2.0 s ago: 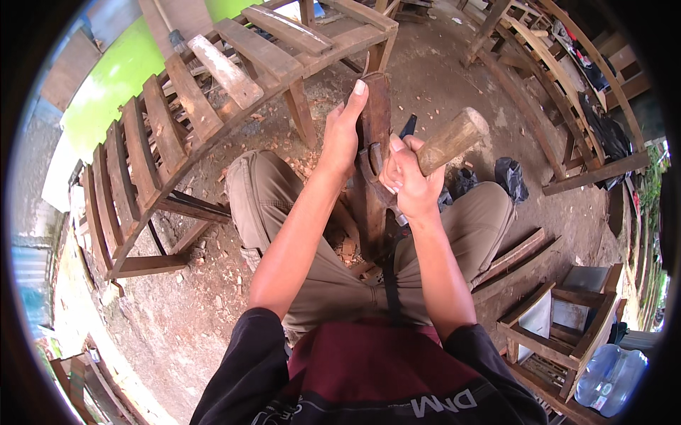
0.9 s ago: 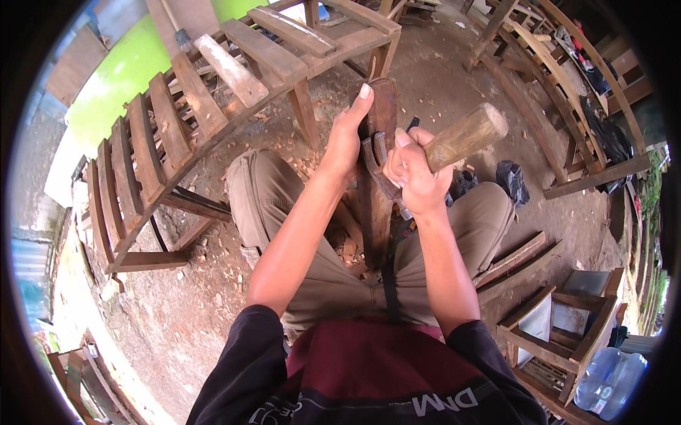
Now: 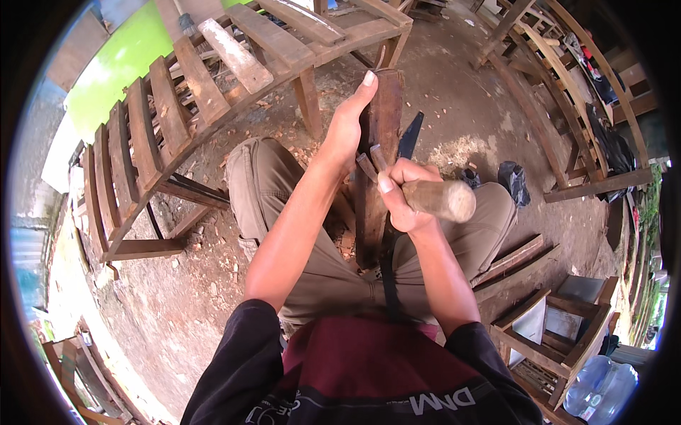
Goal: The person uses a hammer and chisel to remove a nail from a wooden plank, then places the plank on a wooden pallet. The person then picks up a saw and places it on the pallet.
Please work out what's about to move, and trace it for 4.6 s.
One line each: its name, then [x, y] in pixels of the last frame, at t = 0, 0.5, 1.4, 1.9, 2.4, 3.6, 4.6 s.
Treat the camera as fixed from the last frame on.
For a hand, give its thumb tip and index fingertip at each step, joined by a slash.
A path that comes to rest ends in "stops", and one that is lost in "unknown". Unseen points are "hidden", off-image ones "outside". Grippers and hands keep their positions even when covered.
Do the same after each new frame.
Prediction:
claw hammer with wooden handle: [410, 193] [408, 226] [416, 212] [412, 197] [414, 197] [438, 200] [434, 164]
dark wooden plank: [376, 161] [384, 176] [380, 173] [379, 179] [375, 175] [367, 158] [369, 130]
bent rusty nail: [405, 72] [415, 79] [409, 75] [406, 73] hidden hidden [338, 67]
left hand: [368, 73]/[395, 92] [402, 92]/[417, 116] [383, 81]/[402, 103] [396, 91]/[406, 115] [384, 83]/[398, 106] [351, 68]/[368, 85] [369, 86]/[364, 82]
right hand: [382, 175]/[395, 192] [382, 231]/[404, 225] [390, 210]/[406, 217] [392, 214]/[402, 203] [391, 217]/[400, 185] [483, 168]/[475, 192] [456, 126]/[449, 154]

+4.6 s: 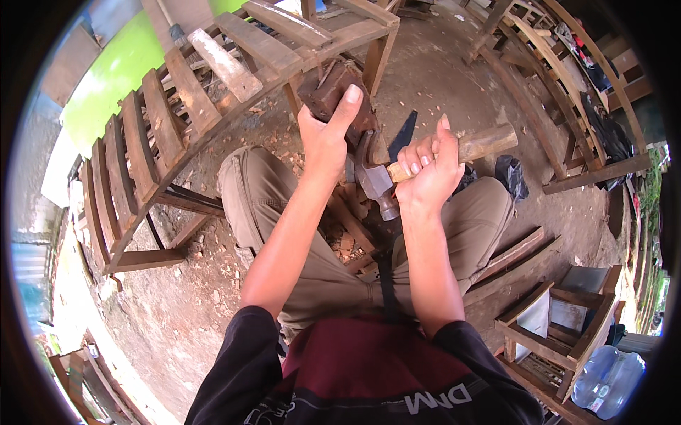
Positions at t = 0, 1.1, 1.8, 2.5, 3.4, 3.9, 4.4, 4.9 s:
claw hammer with wooden handle: [424, 163] [407, 199] [401, 269] [411, 276] [459, 295] [407, 284] [397, 311] [422, 293]
dark wooden plank: [356, 133] [361, 157] [364, 181] [378, 190] [373, 188] [377, 195] [396, 215] [416, 210]
bent rusty nail: [321, 72] [344, 56] [352, 71] [382, 75] [387, 72] [390, 70] [443, 116] [470, 117]
left hand: [353, 89]/[349, 85] [367, 81]/[369, 87] [379, 111]/[378, 108] [410, 124]/[405, 127] [398, 120]/[395, 121] [413, 122]/[405, 115] [455, 171]/[440, 166] [478, 168]/[462, 160]
right hand: [444, 123]/[438, 151] [378, 178]/[390, 196] [367, 282]/[397, 272] [397, 301]/[396, 293] [427, 294]/[454, 296] [369, 281]/[398, 287] [388, 324]/[395, 313] [432, 306]/[424, 298]

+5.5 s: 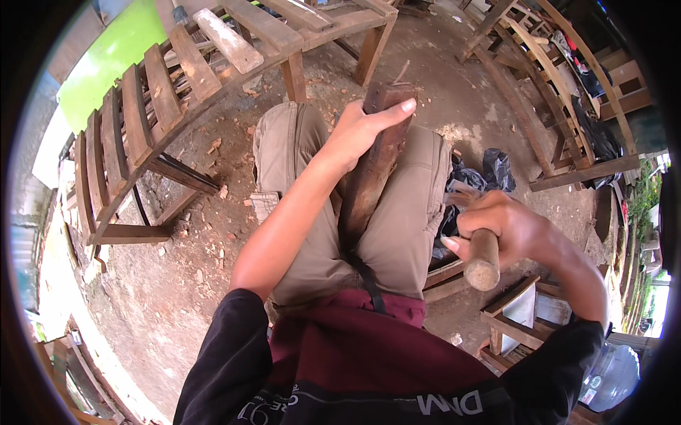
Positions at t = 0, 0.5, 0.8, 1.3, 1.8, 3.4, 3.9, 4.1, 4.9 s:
claw hammer with wooden handle: [481, 234] [421, 123] [373, 142] [349, 153] [355, 165] [362, 161] [356, 168] [357, 170] [349, 138]
dark wooden plank: [375, 165] [317, 112] [296, 114] [280, 110] [305, 105] [305, 102] [330, 94] [329, 95] [333, 99]
bent rusty nail: [402, 72] hidden hidden hidden [277, 71] hidden hidden hidden hidden
left hand: [411, 102]/[405, 106] [316, 42]/[313, 48] [274, 63]/[265, 63] [262, 53]/[245, 62] [310, 85]/[292, 72] [300, 68]/[278, 62] [344, 52]/[314, 53] [340, 45]/[304, 50] [349, 47]/[313, 54]
right hand: [457, 253]/[478, 243] [404, 104]/[416, 119] [363, 130]/[363, 140] [369, 147]/[349, 148] [360, 187]/[357, 165] [369, 153]/[353, 169] [361, 157]/[347, 176] [363, 159]/[348, 180] [348, 143]/[340, 162]

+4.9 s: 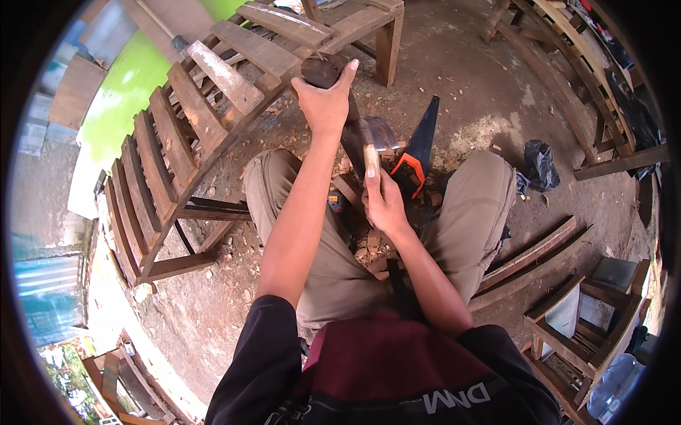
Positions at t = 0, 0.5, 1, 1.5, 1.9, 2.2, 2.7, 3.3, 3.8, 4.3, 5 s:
claw hammer with wooden handle: [372, 165] [374, 184] [382, 182] [389, 184] [386, 191] [393, 183] [424, 179] [422, 138] [414, 129] [450, 101] [448, 108]
dark wooden plank: [347, 125] [324, 124] [333, 130] [334, 127] [335, 128] [336, 139] [347, 146] [356, 149] [350, 151] [357, 150] [356, 148]
bent rusty nail: hidden hidden hidden hidden hidden [308, 83] [331, 95] [356, 110] [342, 117] [353, 116] [351, 115]
left hand: [350, 64]/[315, 77] [315, 74]/[295, 82] [335, 100]/[309, 86] [342, 102]/[314, 80] [331, 108]/[313, 82] [316, 124]/[317, 90] [305, 109]/[333, 96] [302, 101]/[352, 108] [295, 105]/[344, 105] [301, 101]/[347, 106] [300, 98]/[344, 101]
right hand: [371, 172]/[367, 191] [371, 181]/[367, 202] [369, 180]/[374, 199] [374, 183]/[379, 196] [373, 184]/[378, 200] [383, 179]/[382, 198] [417, 187]/[415, 179] [424, 120]/[404, 159] [412, 93]/[409, 155] [434, 86]/[416, 142] [443, 99]/[419, 150]

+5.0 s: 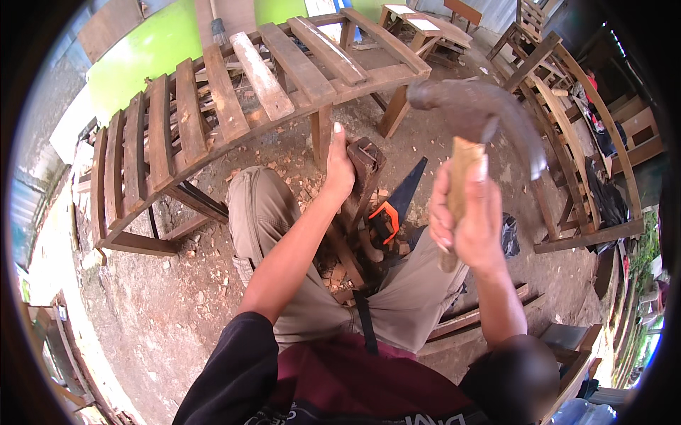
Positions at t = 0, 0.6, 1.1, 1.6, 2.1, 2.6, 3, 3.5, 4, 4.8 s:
claw hammer with wooden handle: [466, 168] [451, 173] [495, 186] [442, 192] [440, 177] [470, 188] [445, 195] [421, 249] [407, 255] [433, 172]
dark wooden plank: [361, 183] [356, 183] [365, 183] [366, 183] [361, 188] [362, 182] [362, 181] [361, 177] [362, 183] [375, 196]
bent rusty nail: [366, 153] [359, 153] [370, 158] [372, 158] [366, 162] [368, 154] [368, 153] [368, 148] [368, 155] [390, 177]
left hand: [330, 124]/[362, 139] [330, 123]/[355, 136] [342, 127]/[366, 142] [341, 129]/[365, 145] [337, 129]/[360, 143] [339, 126]/[359, 139] [339, 124]/[363, 144] [349, 127]/[356, 137] [342, 127]/[356, 146] [371, 141]/[380, 162]
right hand: [467, 161]/[435, 192] [458, 170]/[434, 205] [497, 187]/[454, 208] [452, 182]/[425, 208] [450, 165]/[429, 202] [458, 182]/[429, 210] [450, 187]/[424, 197] [434, 249]/[412, 243] [400, 264]/[410, 244] [409, 129]/[417, 138]

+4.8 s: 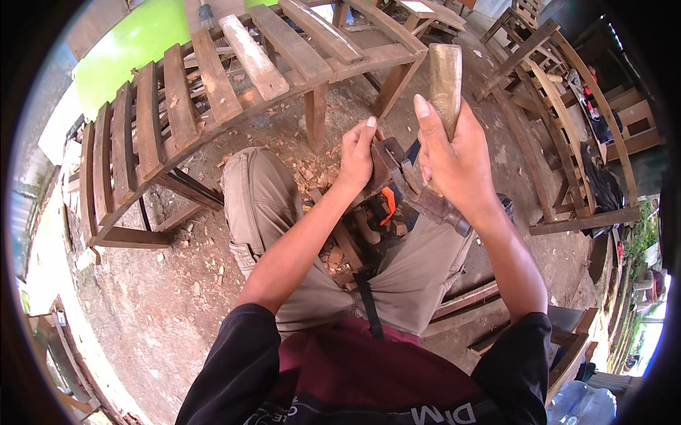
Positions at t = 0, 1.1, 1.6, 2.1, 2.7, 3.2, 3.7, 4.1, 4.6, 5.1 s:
claw hammer with wooden handle: [441, 149] [452, 120] [425, 125] [441, 118] [444, 87] [436, 48] [492, 116] [416, 199] [415, 196] [411, 207]
dark wooden plank: [376, 175] [379, 174] [378, 172] [383, 172] [383, 173] [403, 215] [392, 194] [374, 176] [377, 175] [395, 177]
bent rusty nail: [390, 155] [392, 154] hidden hidden hidden hidden hidden hidden [363, 173] [359, 156]
left hand: [371, 119]/[379, 140] [372, 124]/[381, 128] [372, 122]/[382, 132] [375, 124]/[384, 143] [372, 125]/[384, 138] [399, 158]/[416, 160] [368, 139]/[390, 161] [357, 128]/[361, 147] [364, 177]/[360, 179] [366, 161]/[360, 159]
right hand: [416, 104]/[422, 114] [428, 63]/[434, 86] [396, 86]/[406, 94] [414, 71]/[426, 84] [421, 38]/[429, 62] outside/[426, 17] [486, 68]/[482, 88] [390, 187]/[407, 171] [391, 183]/[404, 178] [389, 187]/[411, 181]

